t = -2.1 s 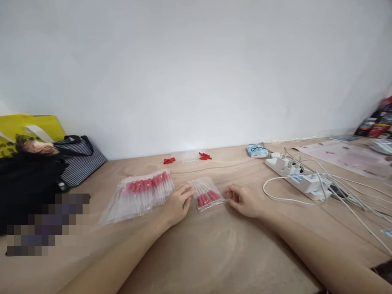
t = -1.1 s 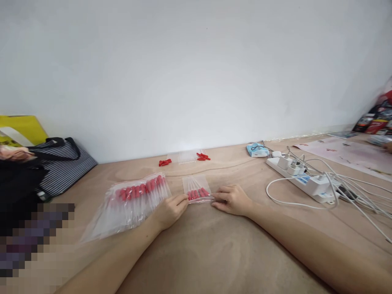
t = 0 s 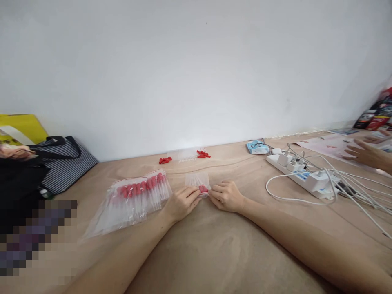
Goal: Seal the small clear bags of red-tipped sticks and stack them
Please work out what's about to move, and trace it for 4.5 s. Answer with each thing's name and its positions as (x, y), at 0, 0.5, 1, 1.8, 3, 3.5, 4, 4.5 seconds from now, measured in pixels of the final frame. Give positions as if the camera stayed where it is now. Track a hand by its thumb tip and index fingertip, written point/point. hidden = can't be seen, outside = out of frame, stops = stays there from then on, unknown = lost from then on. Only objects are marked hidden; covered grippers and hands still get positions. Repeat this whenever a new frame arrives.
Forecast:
small clear bag of red-tipped sticks: (198, 183) (197, 183) (200, 184) (199, 183) (224, 176) (223, 178) (222, 179) (226, 178)
small clear bag of red-tipped sticks: hidden hidden hidden hidden (120, 205) (123, 198) (127, 189) (197, 176)
left hand: (200, 198)/(202, 194) (200, 197)/(202, 198) (197, 196)/(199, 195) (200, 197)/(201, 197) (149, 179)/(146, 181) unknown
right hand: (211, 195)/(214, 197) (209, 195)/(208, 197) (210, 194)/(210, 196) (204, 196)/(204, 197) (237, 179)/(233, 180) (232, 184)/(231, 184) (225, 185)/(222, 183) (196, 180)/(195, 177)

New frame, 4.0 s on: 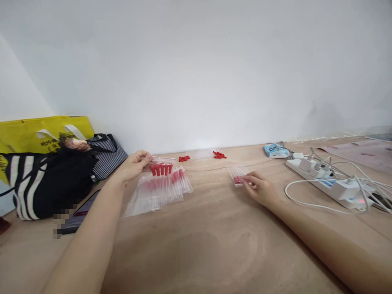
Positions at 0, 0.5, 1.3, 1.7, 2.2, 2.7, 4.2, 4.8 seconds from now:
small clear bag of red-tipped sticks: (160, 176) (217, 170) (213, 184) (211, 182) (210, 183) (209, 183) (215, 183) (240, 172)
left hand: (158, 155)/(152, 160) (210, 165)/(209, 166) (208, 199)/(209, 193) (212, 195)/(211, 196) (213, 194)/(213, 195) (214, 195)/(214, 194) (204, 194)/(198, 198) (197, 187)/(196, 188)
right hand: (242, 182)/(239, 180) (216, 175)/(214, 173) (225, 193)/(227, 196) (222, 193)/(221, 195) (221, 191)/(220, 194) (219, 192)/(217, 194) (230, 189)/(226, 194) (252, 174)/(255, 177)

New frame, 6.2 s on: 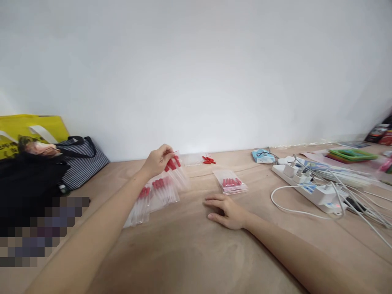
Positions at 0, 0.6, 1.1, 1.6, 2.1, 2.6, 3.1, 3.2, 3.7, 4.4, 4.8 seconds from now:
small clear bag of red-tipped sticks: (176, 171) (204, 187) (202, 193) (200, 192) stops
left hand: (174, 154)/(173, 156) (210, 192)/(210, 193) (192, 207)/(195, 206) (191, 207)/(191, 210) (198, 206)/(199, 208) (201, 208)/(200, 209) (197, 206)/(199, 206) (198, 206)/(201, 206) stops
right hand: (211, 217)/(203, 203) (218, 199)/(215, 188) (215, 201)/(216, 204) (216, 202)/(218, 206) (211, 203)/(212, 207) (207, 205)/(205, 208) (209, 202)/(207, 204) (209, 203)/(207, 205) (209, 203)/(207, 205) (209, 203)/(206, 205) (208, 206)/(205, 207)

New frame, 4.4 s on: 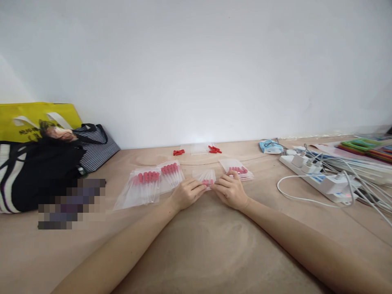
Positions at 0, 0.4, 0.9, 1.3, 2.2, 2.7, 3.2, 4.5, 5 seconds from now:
small clear bag of red-tipped sticks: (205, 179) (204, 179) (204, 178) (205, 177) (214, 176) (206, 179) stops
left hand: (205, 190)/(207, 190) (206, 191)/(208, 190) (206, 192)/(206, 192) (204, 190)/(207, 189) (183, 190)/(186, 190) (199, 191)/(201, 191) (200, 192)/(203, 191) (200, 192)/(203, 192) (200, 195)/(204, 195)
right hand: (214, 187)/(211, 189) (213, 189)/(211, 191) (213, 190)/(210, 190) (213, 187)/(210, 187) (224, 183)/(222, 184) (217, 187)/(216, 188) (210, 189)/(209, 190) (207, 191)/(205, 191) (208, 192)/(207, 193)

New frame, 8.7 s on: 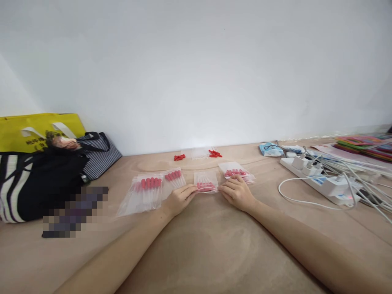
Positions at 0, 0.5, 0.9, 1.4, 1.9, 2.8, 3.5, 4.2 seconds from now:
left hand: (196, 194)/(200, 190) (194, 194)/(197, 194) (205, 194)/(208, 193) (205, 197)/(207, 197) (204, 196)/(205, 197) (204, 197)/(205, 197) (200, 196)/(203, 196) (199, 198)/(202, 199)
right hand: (221, 190)/(218, 192) (222, 189)/(221, 192) (217, 190)/(217, 194) (212, 194)/(209, 195) stops

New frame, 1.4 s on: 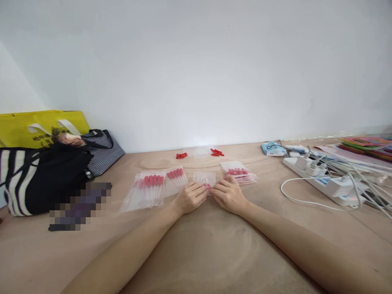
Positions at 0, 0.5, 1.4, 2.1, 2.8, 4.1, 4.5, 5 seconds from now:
small clear bag of red-tipped sticks: (205, 181) (205, 182) (205, 182) (207, 183) (209, 184) (214, 178) stops
small clear bag of red-tipped sticks: (177, 178) (177, 178) (177, 178) (177, 178) (177, 178) (190, 192) (185, 186) (192, 179)
left hand: (207, 195)/(209, 195) (206, 194)/(207, 195) (206, 194)/(207, 194) (202, 194)/(204, 193) (201, 196)/(204, 196) (173, 206)/(186, 210) (196, 189)/(195, 179) (189, 194)/(191, 184)
right hand: (214, 191)/(211, 193) (216, 190)/(213, 192) (216, 191)/(213, 193) (215, 191)/(213, 193) (214, 192)/(212, 193) (221, 186)/(218, 182) (217, 194)/(211, 187) (215, 191)/(213, 185)

